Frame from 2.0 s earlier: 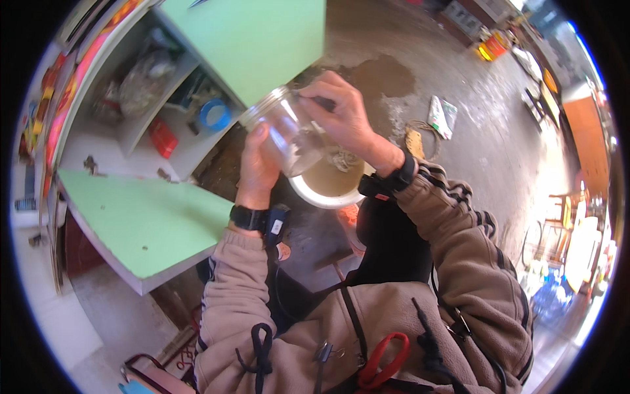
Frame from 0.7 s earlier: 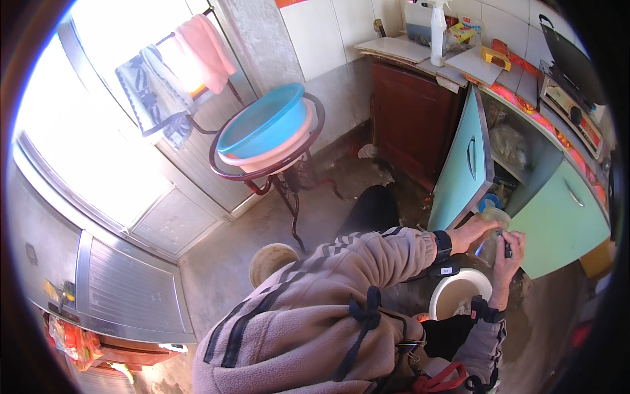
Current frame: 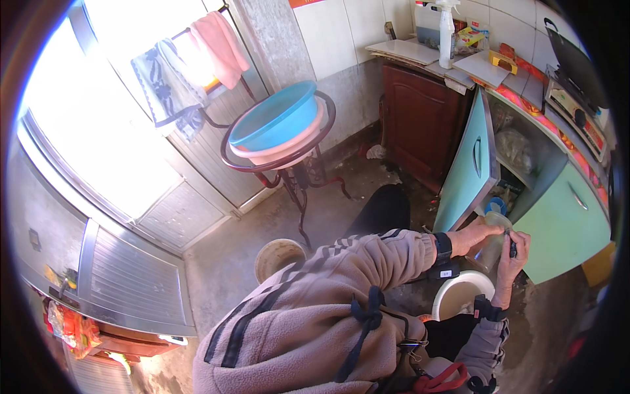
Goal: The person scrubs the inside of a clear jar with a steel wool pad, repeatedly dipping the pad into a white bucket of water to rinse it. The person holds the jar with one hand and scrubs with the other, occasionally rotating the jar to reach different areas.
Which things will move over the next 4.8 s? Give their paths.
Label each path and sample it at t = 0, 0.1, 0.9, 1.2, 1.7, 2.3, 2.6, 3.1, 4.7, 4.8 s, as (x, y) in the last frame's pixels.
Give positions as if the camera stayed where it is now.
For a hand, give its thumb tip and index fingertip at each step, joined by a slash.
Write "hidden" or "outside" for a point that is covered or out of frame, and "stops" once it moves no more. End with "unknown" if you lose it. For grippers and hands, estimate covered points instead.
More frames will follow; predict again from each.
clear plastic jar: (492, 236) (490, 234) (488, 233) (492, 234) (498, 237) (501, 246) (506, 262) (505, 260) (509, 252) (510, 250)
dark steel wool pad: (512, 248) (506, 248) (506, 246) (511, 249) (517, 247) (520, 262) (530, 270) (518, 266) (526, 271) (525, 271)
left hand: (504, 225)/(504, 225) (503, 224)/(502, 221) (502, 225)/(501, 221) (505, 225)/(506, 221) (505, 222)/(510, 224) (503, 219)/(511, 234) (511, 241)/(515, 248) (508, 253)/(512, 246) (499, 268)/(518, 236) (500, 267)/(518, 235)
right hand: (507, 235)/(511, 231) (505, 236)/(508, 232) (503, 235)/(506, 231) (507, 237)/(510, 234) (512, 237)/(515, 232) (514, 250)/(519, 247) (525, 257)/(529, 254) (516, 254)/(522, 252) (520, 260)/(524, 260) (520, 260)/(523, 260)

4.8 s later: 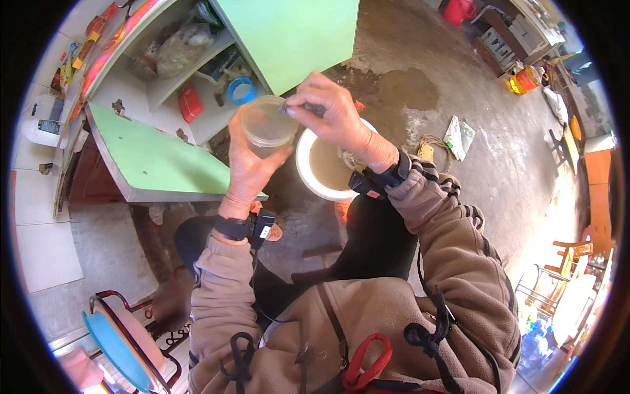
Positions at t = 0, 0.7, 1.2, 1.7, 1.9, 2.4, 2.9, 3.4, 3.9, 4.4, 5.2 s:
clear plastic jar: (269, 125) (287, 118) (301, 122) (295, 121) (301, 123) (298, 124) (285, 116) (289, 117) (287, 118) (279, 111) (280, 113)
left hand: (289, 148)/(252, 105) (305, 139)/(279, 98) (307, 140)/(290, 99) (305, 139)/(285, 99) (307, 143)/(290, 102) (305, 142)/(288, 103) (300, 135)/(276, 97) (301, 136)/(278, 97) (299, 137)/(277, 99) (298, 129)/(268, 96) (298, 129)/(266, 96)
right hand: (289, 115)/(291, 108) (296, 111)/(298, 108) (299, 105)/(300, 101) (296, 110)/(296, 106) (299, 104)/(300, 100) (296, 107)/(298, 103) (296, 111)/(298, 108) (297, 110)/(299, 108) (296, 113)/(296, 111) (300, 112)/(302, 109) (303, 112)/(304, 109)

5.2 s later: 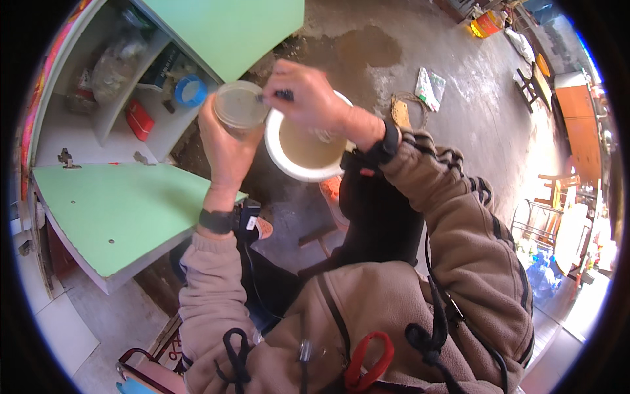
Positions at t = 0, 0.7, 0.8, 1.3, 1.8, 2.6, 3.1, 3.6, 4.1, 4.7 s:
dark steel wool pad: (282, 95) (284, 91) (280, 100) (291, 78) (288, 83) (278, 100) (281, 79) (276, 91) (279, 76) (268, 94)
left hand: (266, 121)/(220, 92) (270, 122)/(229, 92) (271, 122)/(230, 93) (268, 121)/(221, 88) (265, 117)/(213, 85) (273, 121)/(231, 85) (252, 105)/(233, 86) (225, 97)/(220, 83) (239, 98)/(219, 77) (235, 103)/(205, 76)
right hand: (268, 100)/(269, 96) (270, 102)/(269, 97) (269, 101)/(267, 98) (276, 83)/(275, 79) (268, 91)/(268, 84) (263, 105)/(264, 99) (260, 89)/(261, 82) (256, 104)/(256, 97) (258, 79)/(257, 81) (246, 130)/(236, 75)

